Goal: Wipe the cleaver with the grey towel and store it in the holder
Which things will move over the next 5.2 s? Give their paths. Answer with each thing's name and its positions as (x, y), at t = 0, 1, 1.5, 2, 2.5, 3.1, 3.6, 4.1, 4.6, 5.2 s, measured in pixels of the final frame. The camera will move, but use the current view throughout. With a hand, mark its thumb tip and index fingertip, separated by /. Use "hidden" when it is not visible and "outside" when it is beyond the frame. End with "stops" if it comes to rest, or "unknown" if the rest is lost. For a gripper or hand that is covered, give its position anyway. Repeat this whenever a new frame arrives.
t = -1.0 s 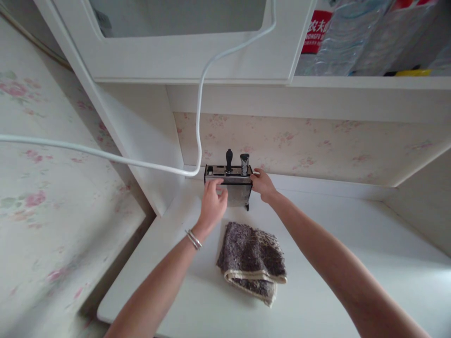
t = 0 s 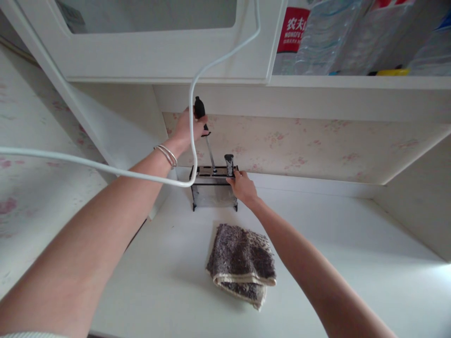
grey towel: (242, 262) (242, 262) (242, 262) (242, 262) (242, 262) (242, 262) (242, 262) (228, 257) (220, 243) (226, 243)
steel cleaver with dark handle: (230, 173) (230, 173) (213, 161) (205, 138) (198, 214) (184, 248) stops
honing steel with black handle: (206, 132) (164, 245) (170, 246) (169, 249) (176, 237) (157, 250) (155, 255) (157, 252) stops
black-framed metal knife holder: (215, 188) (212, 178) stops
left hand: (208, 118)/(204, 114) (161, 262)/(162, 256) (170, 269)/(173, 261) (169, 271)/(171, 261) (174, 253)/(178, 246) (153, 266)/(157, 259) (151, 273)/(154, 263) (156, 272)/(158, 262) (157, 273)/(158, 263) (212, 270)/(213, 264)
right hand: (228, 179)/(232, 172) (223, 169)/(228, 163) (220, 155)/(222, 152) (227, 123)/(229, 116) (211, 240)/(196, 233) (176, 283)/(174, 281) (195, 271)/(182, 264) (233, 249)/(234, 248) (221, 251)/(226, 244) (255, 266)/(260, 285)

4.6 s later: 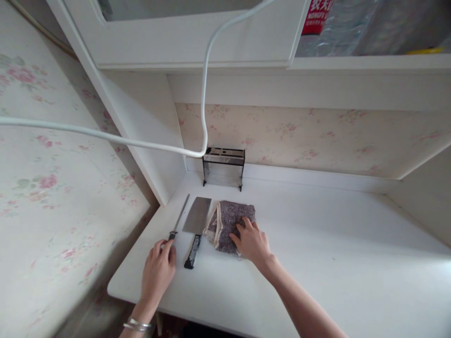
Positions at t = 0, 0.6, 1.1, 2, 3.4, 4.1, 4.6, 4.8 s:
left hand: (174, 249)/(173, 241) (226, 247)/(226, 243) (271, 254)/(272, 256) (271, 253)/(274, 255) (271, 252)/(273, 255) (271, 252)/(273, 255) (255, 251)/(258, 251) (213, 245)/(212, 242)
right hand: (232, 233)/(237, 229) (265, 247)/(269, 265) (267, 258)/(262, 265) (267, 259)/(263, 266) (267, 258)/(262, 265) (267, 258)/(261, 264) (264, 252)/(265, 267) (259, 249)/(256, 241)

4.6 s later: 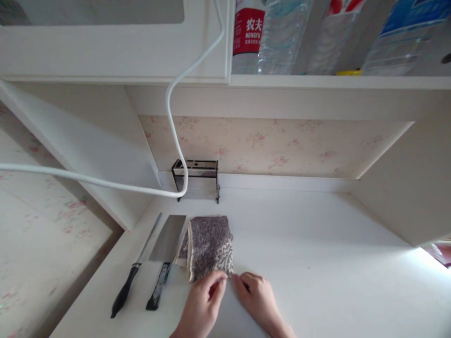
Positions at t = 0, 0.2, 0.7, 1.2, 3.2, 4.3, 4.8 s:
grey towel: (209, 246) (209, 246) (208, 245) (208, 244) (298, 265) (295, 270) (252, 273)
steel cleaver with dark handle: (165, 255) (165, 255) (165, 255) (167, 255) hidden hidden (246, 258)
left hand: (224, 280)/(229, 278) (177, 278)/(178, 274) (159, 275)/(157, 271) (167, 275)/(163, 273) unknown
right hand: (238, 275)/(240, 293) (232, 273)/(229, 264) (201, 290)/(201, 255) (206, 272)/(202, 248) (309, 261)/(298, 261) (288, 276)/(288, 269) (247, 268)/(250, 259)

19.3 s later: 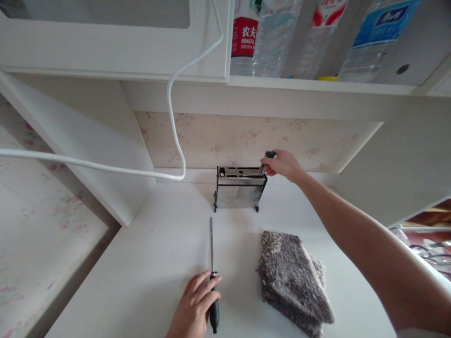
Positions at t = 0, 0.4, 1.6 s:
honing steel with black handle: (213, 274) (215, 264) hidden
left hand: (206, 297)/(219, 299) (211, 282)/(223, 274) unknown
right hand: (261, 161)/(265, 161) (259, 167)/(262, 162) (284, 227)/(279, 228)

